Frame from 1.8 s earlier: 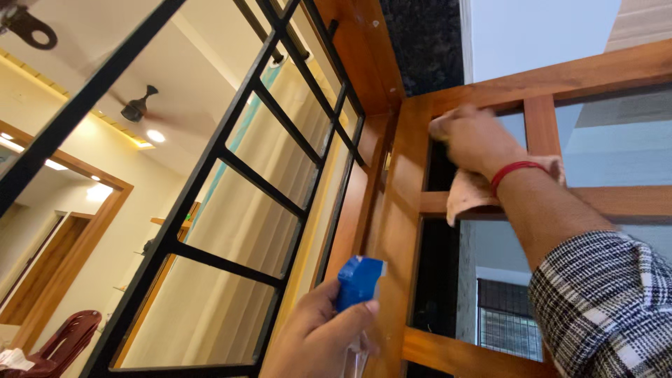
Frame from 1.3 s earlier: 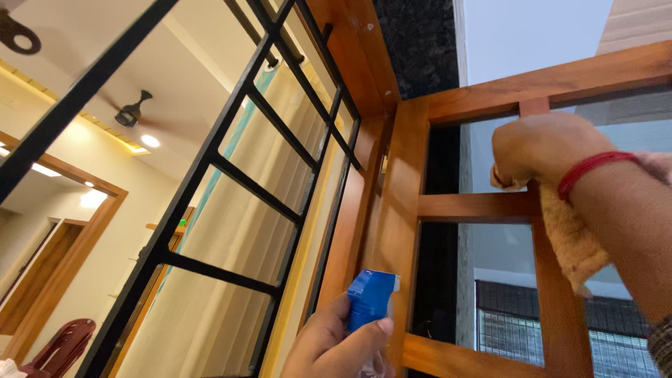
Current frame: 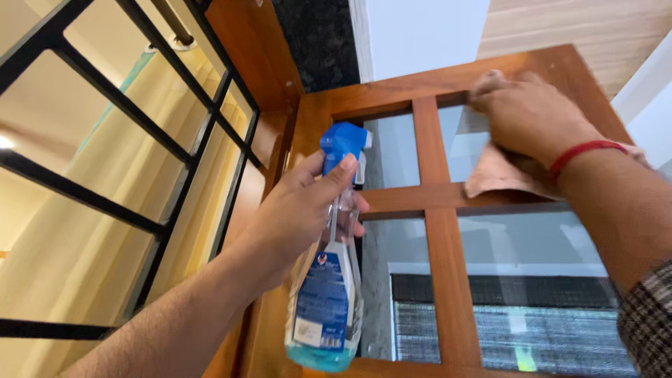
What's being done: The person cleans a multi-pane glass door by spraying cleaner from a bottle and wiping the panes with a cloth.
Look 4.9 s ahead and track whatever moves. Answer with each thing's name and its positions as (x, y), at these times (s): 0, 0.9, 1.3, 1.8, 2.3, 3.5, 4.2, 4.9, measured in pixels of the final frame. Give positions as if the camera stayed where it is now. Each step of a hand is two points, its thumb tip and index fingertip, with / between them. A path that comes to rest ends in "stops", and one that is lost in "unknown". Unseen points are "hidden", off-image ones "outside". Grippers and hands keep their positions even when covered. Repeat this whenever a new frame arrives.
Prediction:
clear spray bottle with blue nozzle: (330, 257) (341, 278) (343, 274) (337, 277) (314, 319) (274, 371) (291, 372) (293, 366)
pale pink cloth: (509, 168) (585, 214) (568, 218) (588, 209) (486, 237) (443, 332) (533, 303) (526, 277)
left hand: (349, 157)/(359, 172) (365, 179)/(371, 195) (369, 177)/(372, 194) (357, 182)/(363, 199) (342, 224)/(352, 229) (302, 265)/(305, 288) (315, 278)/(325, 296) (318, 275)/(327, 293)
right hand: (505, 112)/(481, 107) (521, 161)/(498, 164) (494, 154)/(470, 152) (543, 122)/(551, 125) (466, 178)/(452, 180) (486, 370)/(444, 298) (525, 231)/(498, 216) (487, 205)/(468, 202)

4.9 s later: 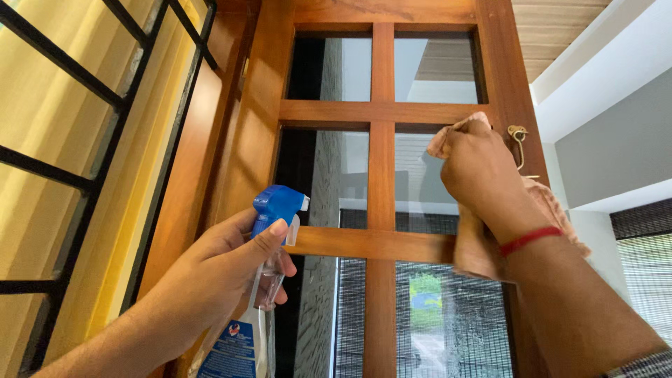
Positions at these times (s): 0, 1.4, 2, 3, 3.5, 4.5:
clear spray bottle with blue nozzle: (250, 315) (236, 299) (213, 292) (198, 303) (200, 304) (201, 292)
pale pink cloth: (483, 226) (432, 284) (336, 221) (318, 225) (381, 278) (310, 272)
left hand: (279, 222)/(287, 240) (264, 190)/(270, 221) (241, 189)/(246, 218) (236, 205)/(236, 228) (233, 205)/(236, 225) (245, 226)/(232, 204)
right hand: (460, 154)/(441, 149) (426, 243)/(401, 210) (307, 170)/(287, 169) (299, 169)/(281, 162) (337, 241)/(331, 226) (307, 221)/(296, 218)

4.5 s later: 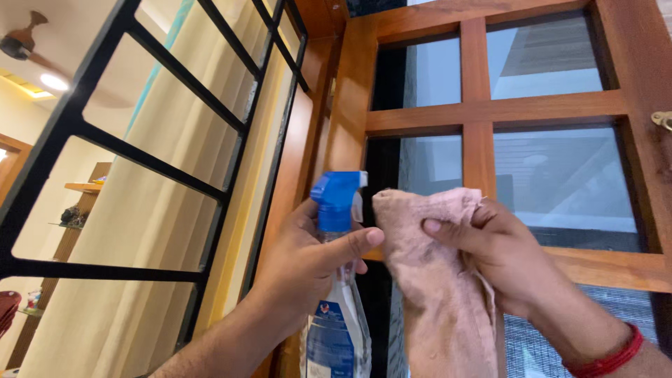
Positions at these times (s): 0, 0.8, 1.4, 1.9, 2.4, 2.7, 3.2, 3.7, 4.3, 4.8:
clear spray bottle with blue nozzle: (338, 294) (317, 293) (320, 304) (325, 297) (318, 308) (325, 307) (327, 305) (325, 308) (320, 326) (311, 320)
pale pink cloth: (436, 278) (401, 300) (419, 330) (449, 332) (375, 325) (387, 323) (390, 324) (396, 324) (409, 330) (390, 330)
left hand: (377, 230)/(355, 210) (358, 228)/(341, 215) (372, 235)/(355, 217) (355, 219)/(348, 231) (366, 249)/(368, 227) (369, 255)/(365, 225) (363, 246)/(356, 230) (373, 257)/(361, 233) (371, 249)/(368, 250) (374, 254)/(351, 257)
right hand: (429, 224)/(414, 222) (414, 212)/(397, 225) (429, 267)/(401, 252) (429, 212)/(407, 215) (383, 258)/(381, 207) (385, 265)/(368, 216) (395, 239)/(383, 222) (398, 235)/(381, 233) (401, 229)/(377, 233) (388, 228)/(363, 220)

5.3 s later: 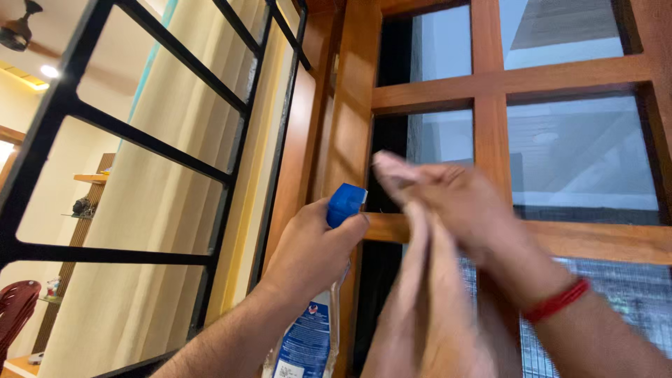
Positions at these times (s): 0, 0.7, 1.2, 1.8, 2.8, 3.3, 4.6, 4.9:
clear spray bottle with blue nozzle: (315, 299) (312, 301) (308, 303) (311, 303) (310, 308) (305, 300) (305, 311) (305, 305)
pale pink cloth: (428, 289) (471, 290) (434, 259) (558, 260) (426, 246) (550, 279) (500, 288) (484, 283)
right hand: (405, 189)/(396, 188) (398, 209)/(382, 207) (394, 160)/(378, 152) (463, 177)/(434, 167) (387, 145)/(379, 137) (467, 212)/(447, 212) (427, 200)/(416, 191) (402, 199)/(400, 185)

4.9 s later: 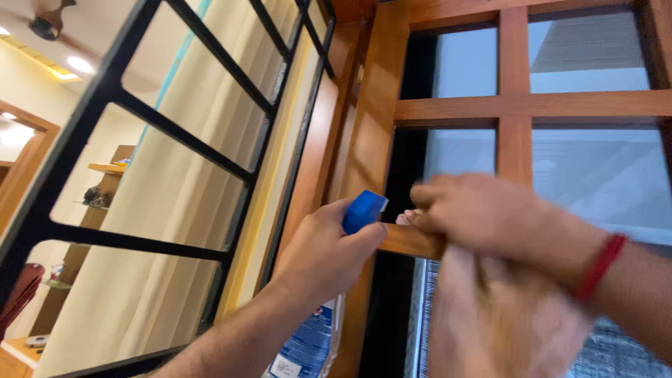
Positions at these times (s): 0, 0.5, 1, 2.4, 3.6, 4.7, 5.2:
clear spray bottle with blue nozzle: (320, 302) (318, 306) (332, 310) outside outside (252, 374) outside
pale pink cloth: (499, 305) (448, 274) (614, 332) outside outside (423, 303) (416, 323)
left hand: (380, 223)/(366, 233) (381, 230)/(361, 242) (399, 235)/(386, 236) outside outside/(314, 345) (306, 302)/(305, 295) (311, 325)/(315, 317)
right hand: (423, 212)/(422, 198) (418, 178)/(398, 166) (564, 249)/(550, 235) outside outside (369, 301)/(360, 282) (360, 318)/(342, 292)

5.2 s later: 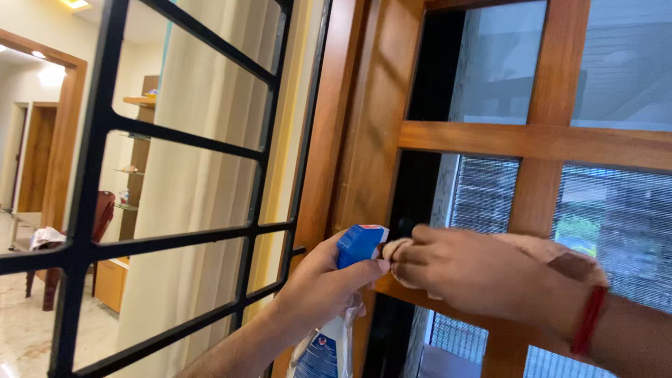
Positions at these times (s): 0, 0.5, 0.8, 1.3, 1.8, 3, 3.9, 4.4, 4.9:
clear spray bottle with blue nozzle: (333, 328) (338, 324) (342, 330) (350, 332) (349, 339) (361, 237) (353, 239) (334, 256) (371, 248)
pale pink cloth: (504, 252) (474, 201) (470, 219) (498, 235) (528, 296) (509, 107) (458, 132) (585, 131) outside
left hand: (381, 264)/(379, 252) (377, 268)/(377, 250) (382, 274)/(384, 258) (375, 275)/(383, 244) (377, 285)/(387, 244) (400, 180)/(396, 177) (385, 205)/(394, 192) (373, 197)/(381, 170) (403, 212)/(406, 173)
right hand: (430, 249)/(406, 222) (446, 223)/(426, 202) (459, 239)/(436, 226) (508, 266)/(504, 250) (483, 274)/(470, 253) (478, 89)/(449, 70) (400, 112)/(392, 98) (502, 123)/(500, 119) outside

